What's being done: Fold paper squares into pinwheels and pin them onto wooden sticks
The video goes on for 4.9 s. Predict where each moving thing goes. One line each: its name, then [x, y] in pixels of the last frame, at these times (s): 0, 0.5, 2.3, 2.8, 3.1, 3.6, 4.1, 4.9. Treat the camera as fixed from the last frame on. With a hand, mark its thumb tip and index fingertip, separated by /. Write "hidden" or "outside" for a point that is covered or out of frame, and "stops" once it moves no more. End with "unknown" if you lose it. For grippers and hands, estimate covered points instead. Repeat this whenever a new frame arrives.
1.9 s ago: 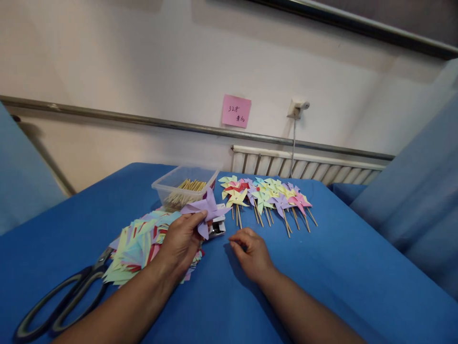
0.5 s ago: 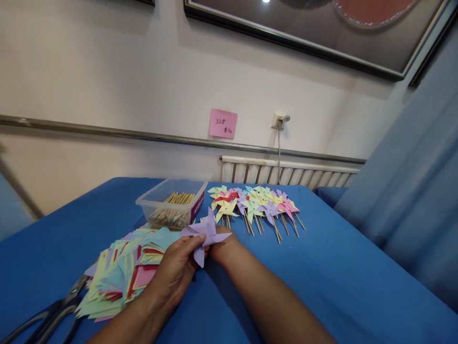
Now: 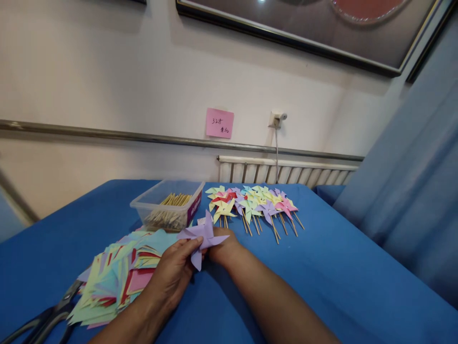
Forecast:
purple paper pinwheel: [204, 237] [203, 235] [203, 236] [200, 234] [198, 233] [208, 243] [220, 251] [218, 247]
left hand: [205, 238]/[203, 242] [205, 238]/[203, 242] [204, 238]/[204, 242] [201, 236]/[199, 244] [199, 235]/[197, 240] [208, 242]/[208, 248] [222, 252]/[219, 257] [220, 250]/[217, 251]
right hand: [201, 247]/[197, 240] [200, 248]/[195, 240] [198, 251]/[195, 242] [230, 251]/[229, 252] [209, 267]/[209, 263] [217, 276]/[214, 275] [227, 273]/[218, 265] [223, 272]/[219, 271]

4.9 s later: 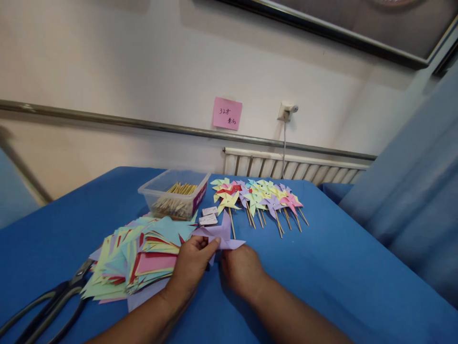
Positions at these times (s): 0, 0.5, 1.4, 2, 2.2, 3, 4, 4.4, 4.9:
right hand: [225, 261]/[221, 260] [230, 265]/[227, 270] [232, 262]/[228, 266] [233, 258]/[229, 258] unknown

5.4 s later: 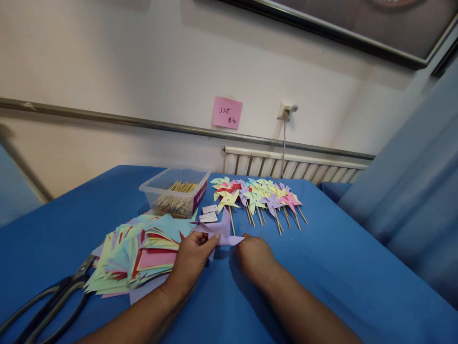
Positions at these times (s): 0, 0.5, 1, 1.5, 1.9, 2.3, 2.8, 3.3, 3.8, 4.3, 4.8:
right hand: [241, 254]/[239, 255] [238, 254]/[234, 253] [239, 252]/[239, 258] [239, 263]/[236, 269] [238, 250]/[235, 252] [240, 249]/[240, 249] [244, 244]/[245, 243] [240, 248]/[240, 250] [244, 222]/[249, 227] [247, 221]/[252, 226] [245, 220]/[248, 229]

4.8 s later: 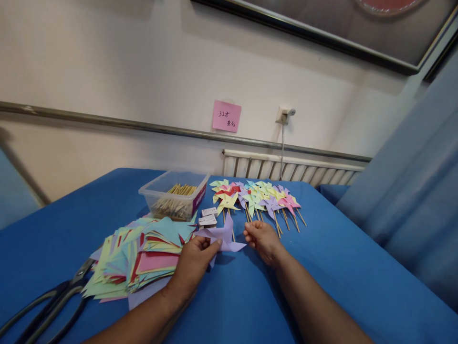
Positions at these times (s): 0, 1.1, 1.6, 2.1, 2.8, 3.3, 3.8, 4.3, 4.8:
small metal pin: hidden [233, 242] [225, 247] [225, 245] [224, 242] [225, 244] stops
right hand: [245, 223]/[247, 232] [231, 242]/[234, 241] [228, 248]/[224, 249] [229, 246]/[228, 247] [231, 245]/[226, 246] [231, 245]/[226, 246] [230, 245]/[229, 248] stops

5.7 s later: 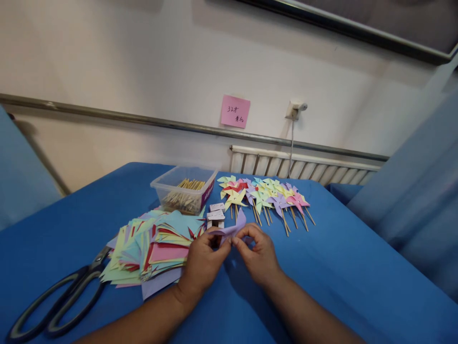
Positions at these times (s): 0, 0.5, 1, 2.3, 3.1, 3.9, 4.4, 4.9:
left hand: [231, 240]/[231, 238] [232, 240]/[232, 235] [231, 240]/[232, 236] [232, 241]/[232, 238] [233, 238]/[230, 235] [227, 231]/[231, 234] [228, 231]/[227, 227] [229, 232]/[228, 228]
right hand: [237, 239]/[236, 245] [234, 239]/[241, 221] [233, 239]/[236, 238] [234, 237]/[237, 237] [234, 237]/[233, 234] [245, 236]/[238, 235] [240, 245]/[226, 236] [244, 244]/[233, 238]

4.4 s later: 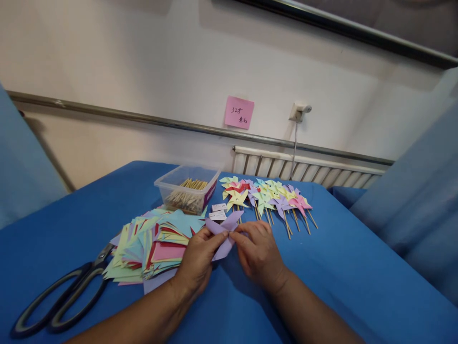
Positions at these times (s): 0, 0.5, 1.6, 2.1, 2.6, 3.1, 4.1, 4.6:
purple paper pinwheel: [227, 233] [228, 234] [252, 267] [262, 304] [243, 253] [251, 272] hidden hidden
left hand: [230, 231]/[230, 228] [231, 233]/[230, 229] [253, 269]/[248, 264] [258, 310]/[256, 295] [245, 256]/[244, 250] [251, 276]/[248, 269] unknown
right hand: [242, 245]/[229, 236] [246, 245]/[235, 239] [262, 218]/[257, 226] [234, 246]/[226, 245] [254, 223]/[253, 223] [249, 227]/[247, 227] unknown

